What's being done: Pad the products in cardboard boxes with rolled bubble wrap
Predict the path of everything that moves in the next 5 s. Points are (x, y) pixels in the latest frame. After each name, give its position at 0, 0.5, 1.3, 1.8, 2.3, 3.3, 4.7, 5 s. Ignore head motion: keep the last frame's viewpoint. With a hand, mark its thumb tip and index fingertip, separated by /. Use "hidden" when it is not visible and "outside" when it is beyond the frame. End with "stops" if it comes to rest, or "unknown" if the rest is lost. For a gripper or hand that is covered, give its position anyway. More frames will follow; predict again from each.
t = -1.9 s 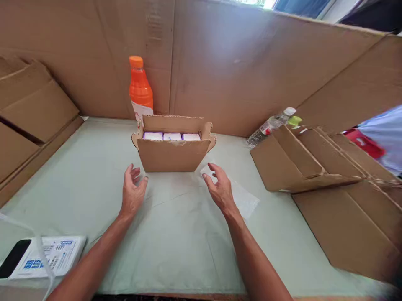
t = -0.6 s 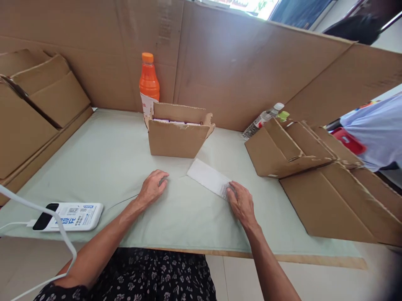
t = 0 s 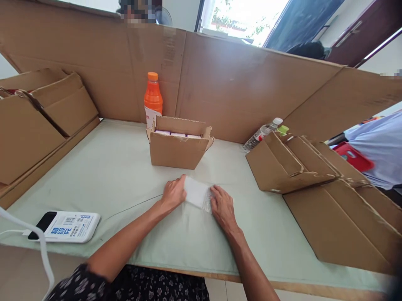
cardboard box with purple-and-white cartons: (178, 148) (178, 148) (178, 148) (178, 148) (181, 147) (237, 200) hidden (302, 217)
cardboard box with white carton: (25, 138) (25, 138) (25, 138) (25, 138) (25, 138) hidden outside (47, 147)
bubble wrap sheet: (198, 193) (180, 207) (184, 135) (184, 135) (181, 136) (181, 136) hidden hidden
left hand: (179, 190)/(185, 181) (159, 203)/(162, 188) (166, 130)/(157, 135) (174, 131)/(163, 141) (159, 152)/(154, 142) (201, 194)/(195, 181) (11, 108)/outside (50, 144)/(53, 119)
right hand: (211, 197)/(208, 189) (202, 208)/(201, 207) (207, 135)/(203, 137) (198, 130)/(199, 137) (197, 155)/(200, 150) (255, 230)/(274, 220) unknown

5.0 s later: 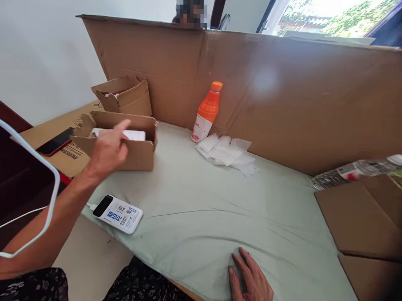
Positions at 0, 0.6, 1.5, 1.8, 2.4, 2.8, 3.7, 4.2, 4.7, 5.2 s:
cardboard box with white carton: (119, 145) (215, 193) (212, 168) (210, 168) (210, 168) (224, 162) (220, 159) stops
bubble wrap sheet: hidden hidden hidden (269, 157) (280, 197) (280, 197) (241, 236) (216, 265) (203, 286) (205, 261)
left hand: (124, 144)/(130, 123) (178, 184)/(168, 161) (192, 180)/(183, 169) (191, 181)/(182, 169) (187, 177)/(180, 167) (197, 182)/(186, 163) (218, 233)/(224, 220) (200, 290)/(200, 248) (184, 291)/(184, 254) (178, 282)/(193, 270)

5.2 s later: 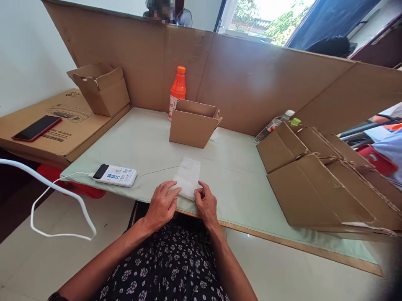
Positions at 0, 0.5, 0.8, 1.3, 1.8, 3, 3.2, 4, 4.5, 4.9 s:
cardboard box with white carton: (193, 126) (193, 126) (193, 126) (193, 126) (193, 126) (199, 151) (197, 152) (172, 134) (172, 134) (167, 133)
bubble wrap sheet: (187, 178) (188, 177) (188, 182) (185, 187) (174, 196) (244, 140) (227, 134) hidden hidden hidden
long bubble wrap strip: hidden hidden hidden hidden hidden hidden hidden hidden (190, 118) (217, 116)
left hand: (173, 199)/(181, 190) (176, 193)/(183, 193) (179, 188)/(182, 182) (173, 191)/(178, 183) (170, 195)/(167, 179) (189, 145)/(196, 150) (190, 149)/(198, 154) (162, 130)/(168, 129) (163, 130)/(169, 128) (190, 152)/(200, 145)
right hand: (197, 191)/(196, 183) (191, 199)/(189, 194) (193, 199)/(194, 189) (190, 197)/(189, 189) (185, 198)/(181, 195) (250, 140)/(250, 141) (237, 129)/(235, 132) (193, 128)/(192, 132) (188, 117)/(184, 116) (232, 127)/(230, 131)

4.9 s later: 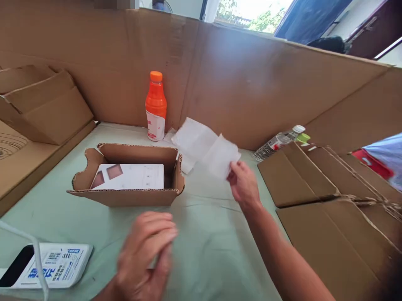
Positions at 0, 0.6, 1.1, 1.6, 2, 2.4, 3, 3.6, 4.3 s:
long bubble wrap strip: (206, 148) (213, 220) (206, 221) (198, 243) (198, 248) (193, 247) stops
bubble wrap sheet: (187, 163) (187, 163) (187, 163) (184, 167) (188, 163) (193, 164) (209, 230) (208, 238) (201, 241)
left hand: (163, 238)/(178, 232) (193, 223)/(202, 208) (192, 201)/(191, 185) (191, 248)/(197, 231) (189, 240)/(195, 231) (187, 242)/(187, 225) (180, 242)/(176, 221) (180, 257)/(194, 247) (183, 277)/(194, 281)
right hand: (229, 161)/(226, 163) (212, 205)/(205, 202) (211, 231)/(207, 231) (190, 174)/(188, 168) (197, 166)/(195, 160) (199, 173)/(192, 168) (192, 271)/(190, 254) (228, 213)/(227, 213) (208, 208)/(208, 193)

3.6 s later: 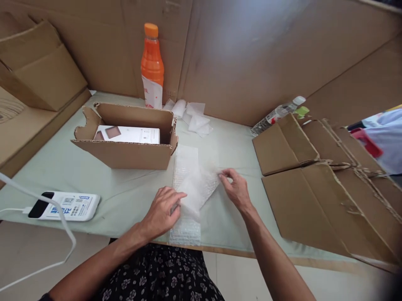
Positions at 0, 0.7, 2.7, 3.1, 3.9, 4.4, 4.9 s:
long bubble wrap strip: (185, 192) (185, 192) (184, 187) (186, 181) (184, 185) (181, 188) (171, 202)
bubble wrap sheet: (200, 189) (194, 193) (186, 181) (189, 181) (187, 187) (184, 190) (174, 203)
left hand: (176, 203)/(187, 196) (178, 216)/(186, 219) unknown
right hand: (220, 174)/(219, 175) (203, 172)/(204, 160) (197, 225)/(187, 224) (198, 214)/(193, 210) (189, 217)/(186, 208) (186, 217)/(184, 206) (180, 213)/(175, 205)

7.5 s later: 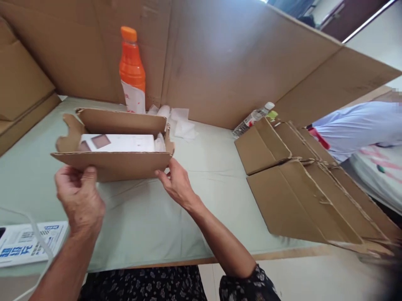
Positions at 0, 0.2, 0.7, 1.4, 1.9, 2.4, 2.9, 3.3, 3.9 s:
cardboard box with white carton: (117, 150) (192, 166) (248, 162) (254, 145) (246, 144) stops
cardboard box with snack bags: (22, 79) (22, 79) (22, 79) (22, 79) (22, 79) outside (78, 134) (137, 163) (159, 146)
left hand: (109, 163)/(93, 161) (160, 175)/(150, 167) (218, 153)/(214, 141) (231, 166)/(232, 154) (154, 130)/(156, 122) outside (71, 156)/(71, 127) (115, 188)/(90, 170) (137, 174)/(123, 165)
right hand: (161, 171)/(163, 163) (209, 193)/(209, 191) (243, 195)/(251, 184) (236, 183)/(243, 173) (235, 182)/(234, 178) (233, 181)/(232, 178) (234, 181)/(233, 178) (173, 189)/(171, 175) (187, 132)/(184, 127)

